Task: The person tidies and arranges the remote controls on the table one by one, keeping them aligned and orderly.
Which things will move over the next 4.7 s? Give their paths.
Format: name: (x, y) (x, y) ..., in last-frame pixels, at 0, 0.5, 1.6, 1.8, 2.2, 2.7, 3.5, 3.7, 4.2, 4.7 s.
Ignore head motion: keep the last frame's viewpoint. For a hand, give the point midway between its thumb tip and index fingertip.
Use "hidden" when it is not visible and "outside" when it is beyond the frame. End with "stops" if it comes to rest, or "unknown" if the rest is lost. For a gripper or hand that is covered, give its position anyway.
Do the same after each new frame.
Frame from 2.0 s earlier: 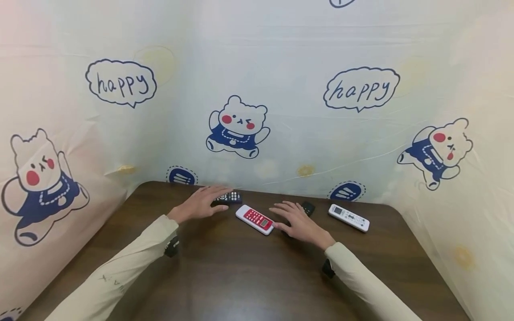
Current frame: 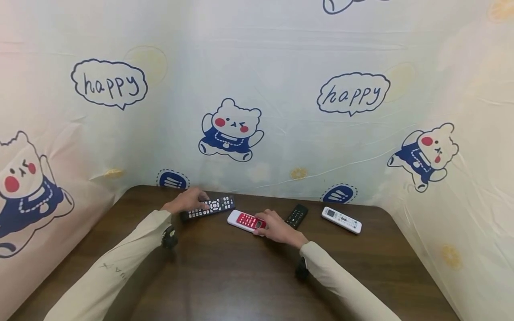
black remote with white buttons: (208, 208) (208, 210) (208, 213) (206, 214) (208, 221) (207, 224) stops
left hand: (200, 205) (200, 205) (199, 206) (196, 208) (198, 215) stops
right hand: (247, 226) (249, 227) (247, 224) (246, 224) (248, 226) (248, 226) (250, 227) (250, 226) (251, 225) (257, 220)

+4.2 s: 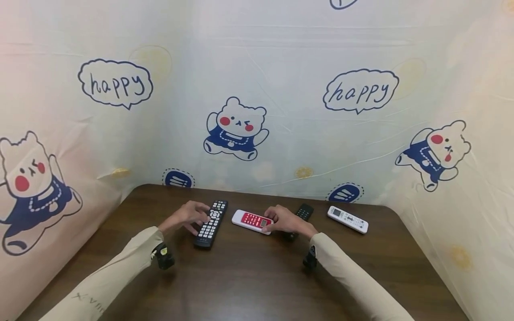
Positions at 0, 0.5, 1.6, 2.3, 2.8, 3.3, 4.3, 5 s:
red and white remote: (252, 222) (252, 222) (250, 217) (255, 210) (260, 220) (258, 220) (247, 220) (241, 222)
right hand: (256, 224) (262, 219) (255, 222) (257, 201) (262, 205) (261, 206) (249, 207) (244, 209)

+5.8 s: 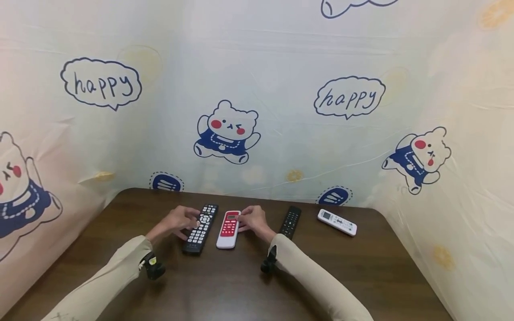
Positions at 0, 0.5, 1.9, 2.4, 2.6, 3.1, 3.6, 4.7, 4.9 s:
right hand: (230, 216) (231, 217) (235, 213) (247, 212) (251, 209) (263, 210) (271, 211) (281, 221) (282, 223)

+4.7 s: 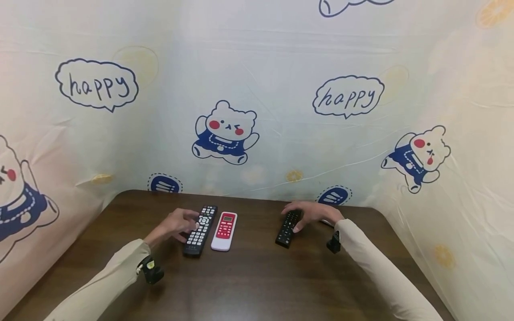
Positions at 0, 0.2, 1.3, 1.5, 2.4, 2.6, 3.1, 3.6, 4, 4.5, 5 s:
slim black remote: (288, 227) (288, 228) (289, 228) (290, 228) (291, 229) (291, 231) (290, 221) (286, 223) (280, 220) (273, 223) (265, 228)
right hand: (281, 222) (282, 224) (280, 228) (280, 229) (282, 225) (280, 222) (283, 213) (281, 215) (276, 213) (270, 215) (261, 221)

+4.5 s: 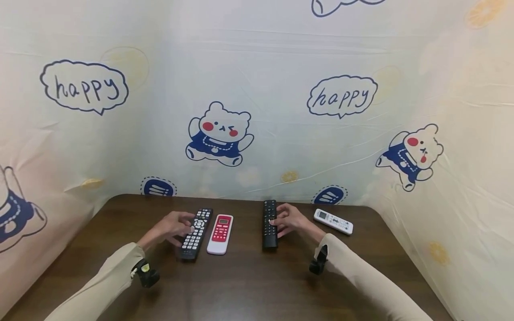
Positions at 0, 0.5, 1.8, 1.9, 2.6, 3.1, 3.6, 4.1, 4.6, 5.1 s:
slim black remote: (270, 225) (261, 230) (246, 238) stops
right hand: (266, 217) (258, 223) (243, 229) (243, 230) (243, 233) (245, 233) (247, 232) (251, 228) (259, 222) (262, 219)

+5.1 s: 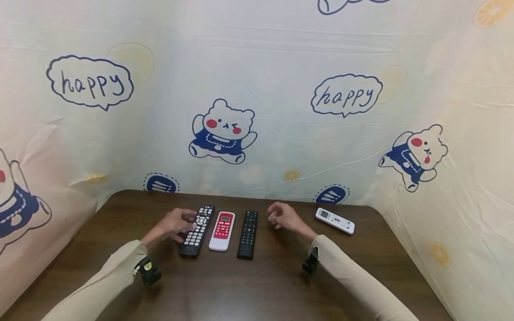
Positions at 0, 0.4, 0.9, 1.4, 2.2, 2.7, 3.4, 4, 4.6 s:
right hand: (263, 217) (267, 213) (274, 209) (283, 206) (296, 208) (306, 208) (318, 213) (325, 220) (323, 221)

